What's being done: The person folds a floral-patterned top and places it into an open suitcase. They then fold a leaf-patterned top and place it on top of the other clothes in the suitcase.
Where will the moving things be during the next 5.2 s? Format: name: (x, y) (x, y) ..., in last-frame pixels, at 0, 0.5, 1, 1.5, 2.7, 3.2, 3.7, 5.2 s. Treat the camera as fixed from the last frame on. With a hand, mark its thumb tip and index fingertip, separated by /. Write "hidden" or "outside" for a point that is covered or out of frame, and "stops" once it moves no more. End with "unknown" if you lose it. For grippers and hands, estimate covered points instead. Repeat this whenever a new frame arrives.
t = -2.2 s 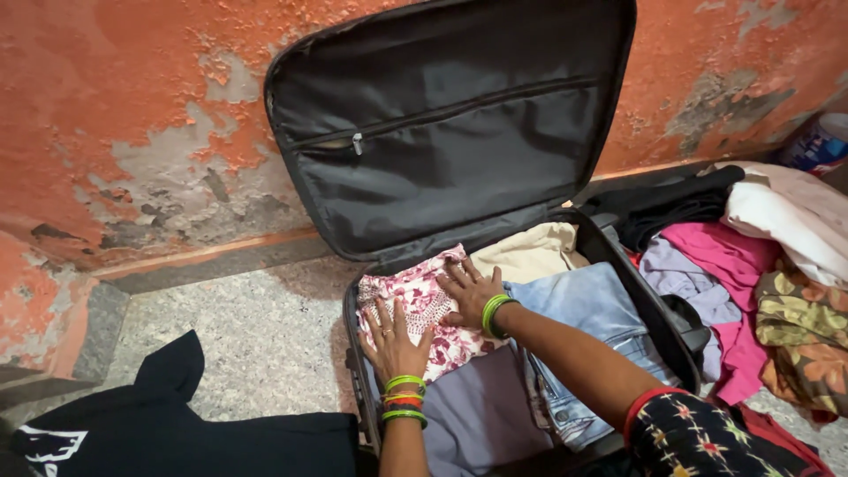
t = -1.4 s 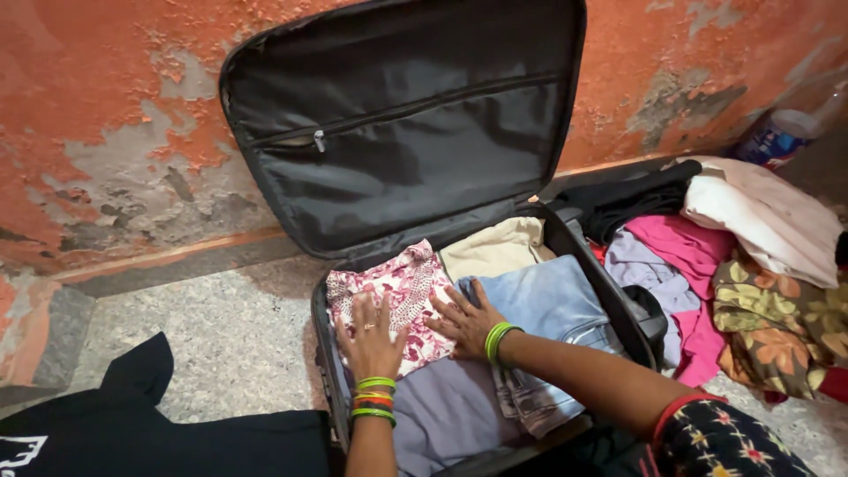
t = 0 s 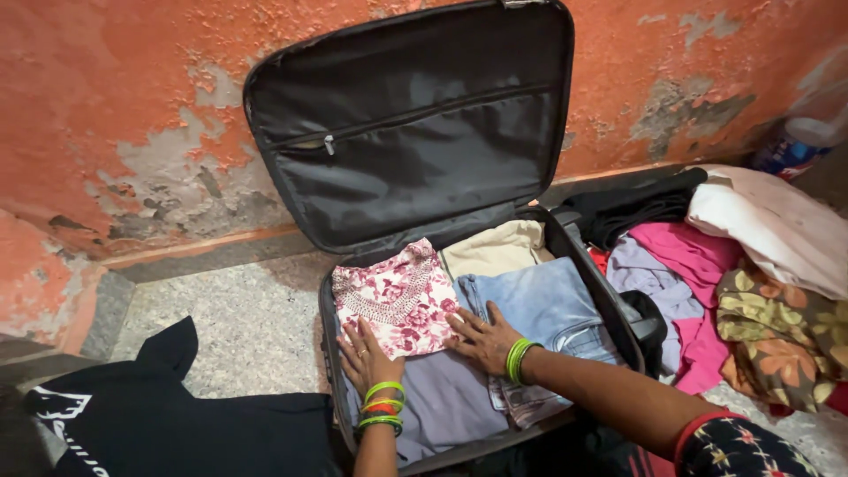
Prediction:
brown top with green and orange leaf pattern: (784, 334) (784, 334) (784, 334) (784, 334) (784, 334) (784, 334) (801, 327) (798, 332)
left hand: (402, 356)/(359, 317) (431, 362)/(413, 321) (403, 345)/(382, 316) (419, 363)/(414, 321) (446, 344)/(411, 305) (501, 352)/(495, 317) (494, 352)/(479, 315) (485, 359)/(459, 317)
right hand: (471, 356)/(447, 340) (472, 355)/(450, 337) (474, 356)/(450, 338) (473, 357)/(453, 336) (549, 396)/(526, 350) (575, 350)/(563, 337) (713, 344)/(707, 325) (737, 345)/(730, 329)

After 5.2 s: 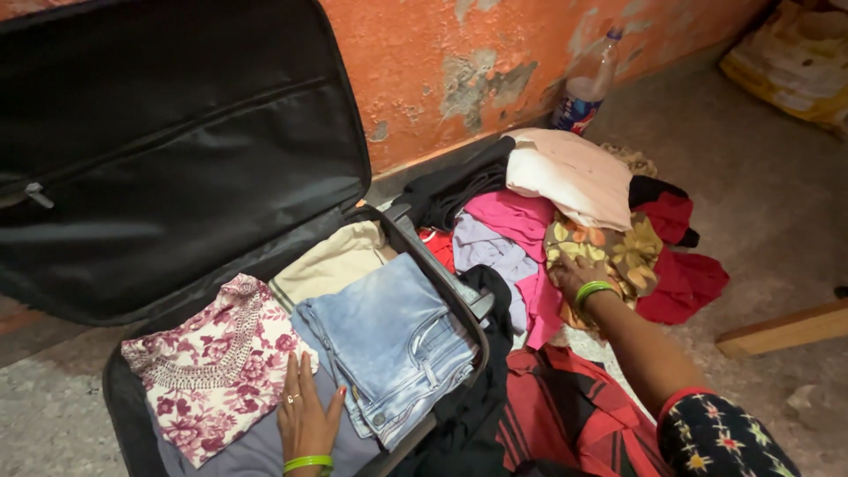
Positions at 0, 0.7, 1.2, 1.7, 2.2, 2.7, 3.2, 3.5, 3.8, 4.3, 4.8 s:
brown top with green and orange leaf pattern: (606, 262) (603, 268) (590, 176) (266, 361) (270, 303) (413, 249) (284, 354) (281, 330) (236, 363) (112, 378) (263, 352)
left hand: (342, 388)/(301, 354) (345, 389)/(303, 355) (349, 389)/(309, 354) (346, 380)/(310, 352) (321, 376)/(278, 361) (299, 378)/(253, 367) (355, 377)/(316, 350) (331, 353)/(304, 334) (202, 408)/(210, 358) (35, 452)/(59, 417) (240, 425)/(216, 416)
right hand: (564, 291)/(557, 278) (584, 234)/(588, 227) (615, 130)/(627, 114) (430, 340)/(435, 326) (413, 204)/(401, 191) (463, 152)/(462, 165) (313, 301)/(320, 292) (277, 435)/(243, 407) (378, 332)/(336, 299) (399, 189)/(422, 180) (436, 339)/(421, 342)

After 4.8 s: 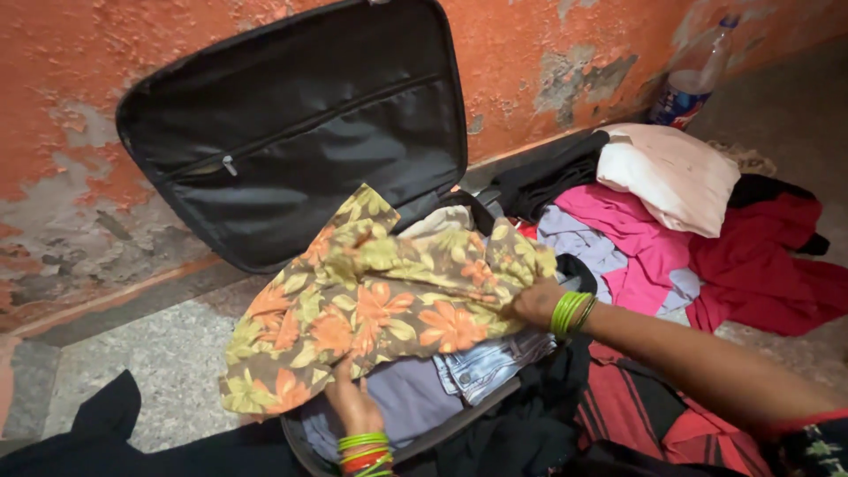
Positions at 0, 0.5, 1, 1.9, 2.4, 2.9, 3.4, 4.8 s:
brown top with green and orange leaf pattern: (378, 298) (387, 293) (386, 294) (379, 299) (415, 265) (349, 114) (406, 283) (394, 297)
left hand: (348, 361)/(328, 353) (408, 317)/(393, 293) (435, 349)/(429, 341) (353, 366)/(345, 353) (344, 319)/(352, 309) (152, 274)/(101, 204) (309, 411)/(309, 385) (358, 341)/(346, 326)
right hand: (518, 314)/(502, 315) (502, 335)/(501, 325) (454, 353)/(443, 328) (567, 247)/(566, 233) (622, 147)/(609, 155) outside (597, 238)/(589, 224) (562, 244)/(551, 226)

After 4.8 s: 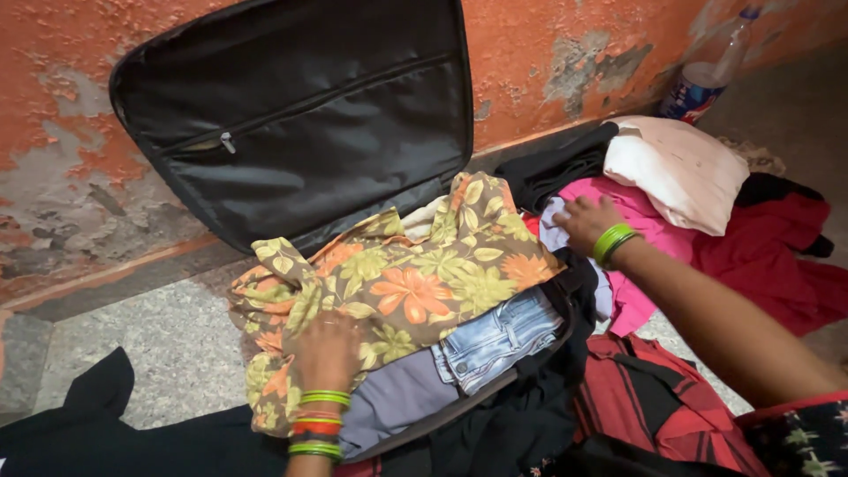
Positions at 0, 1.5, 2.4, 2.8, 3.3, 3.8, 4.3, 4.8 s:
brown top with green and orange leaf pattern: (395, 289) (388, 290) (385, 300) (390, 296) (381, 303) stops
left hand: (357, 332)/(345, 317) (371, 346)/(366, 340) (301, 347)/(297, 346) (248, 329)/(253, 324) (305, 351)/(301, 336) (253, 375)/(253, 381) (312, 378)/(302, 366) (288, 381)/(288, 386)
right hand: (569, 239)/(558, 221) (451, 303)/(454, 285) (469, 348)/(428, 334) (391, 347)/(382, 326) (319, 305)/(295, 239) (463, 312)/(443, 284) (442, 287)/(436, 268) (474, 213)/(473, 207)

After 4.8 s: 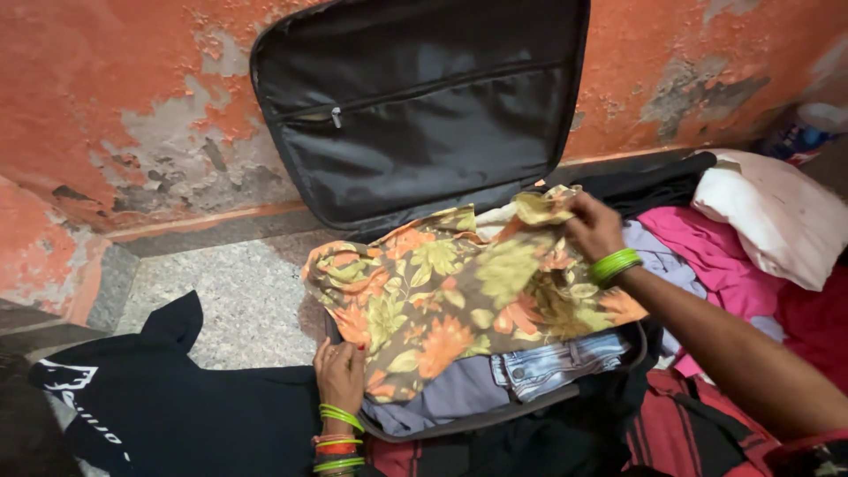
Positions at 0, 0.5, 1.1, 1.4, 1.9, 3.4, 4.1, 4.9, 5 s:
brown top with green and orange leaf pattern: (461, 289) (457, 295) (460, 296) (456, 298) (462, 294) (466, 290) (469, 297) (499, 286) (503, 286)
left hand: (361, 348)/(359, 354) (389, 356)/(381, 351) (358, 374)/(366, 346) (354, 365)/(353, 355) (348, 384)/(344, 347) (403, 403)/(395, 373) (320, 276)/(305, 271) (409, 342)/(414, 322) (405, 342)/(408, 323)
right hand: (566, 222)/(565, 216) (552, 284)/(548, 269) (556, 283)/(544, 262) (554, 284)/(546, 266) (529, 301)/(519, 284) (494, 349)/(475, 332) (506, 354)/(476, 334) (475, 304)/(452, 297) (472, 307)/(452, 300)

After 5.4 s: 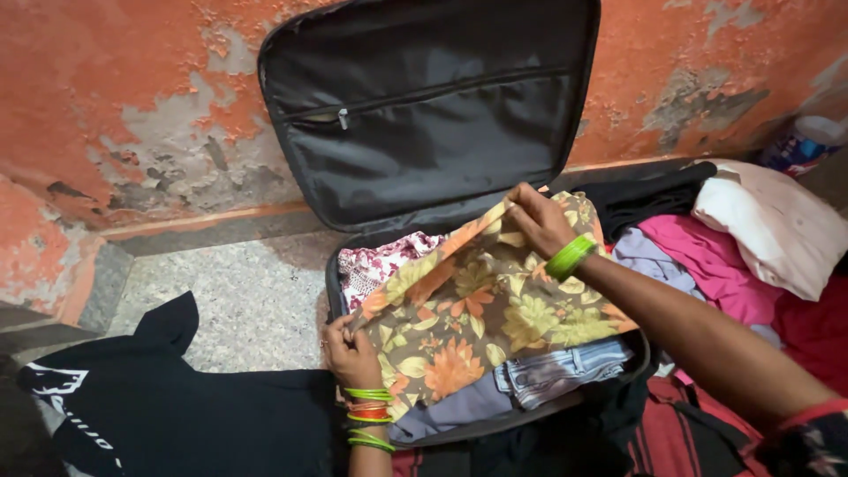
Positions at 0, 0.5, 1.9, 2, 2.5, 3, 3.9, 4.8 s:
brown top with green and orange leaf pattern: (484, 298) (467, 308) (483, 295) (484, 295) (485, 293) (488, 283) (491, 298) (487, 299)
left hand: (352, 331)/(348, 320) (296, 308)/(291, 296) (451, 361)/(434, 310) (467, 383)/(452, 322) (426, 348)/(444, 315) (391, 337)/(417, 309) (442, 278)/(425, 253) (414, 298)/(413, 289)
right hand: (509, 211)/(508, 212) (565, 219)/(560, 206) (609, 329)/(586, 282) (599, 329)/(569, 299) (577, 303)/(559, 276) (572, 302)/(547, 280) (618, 328)/(594, 298) (502, 253)/(483, 229)

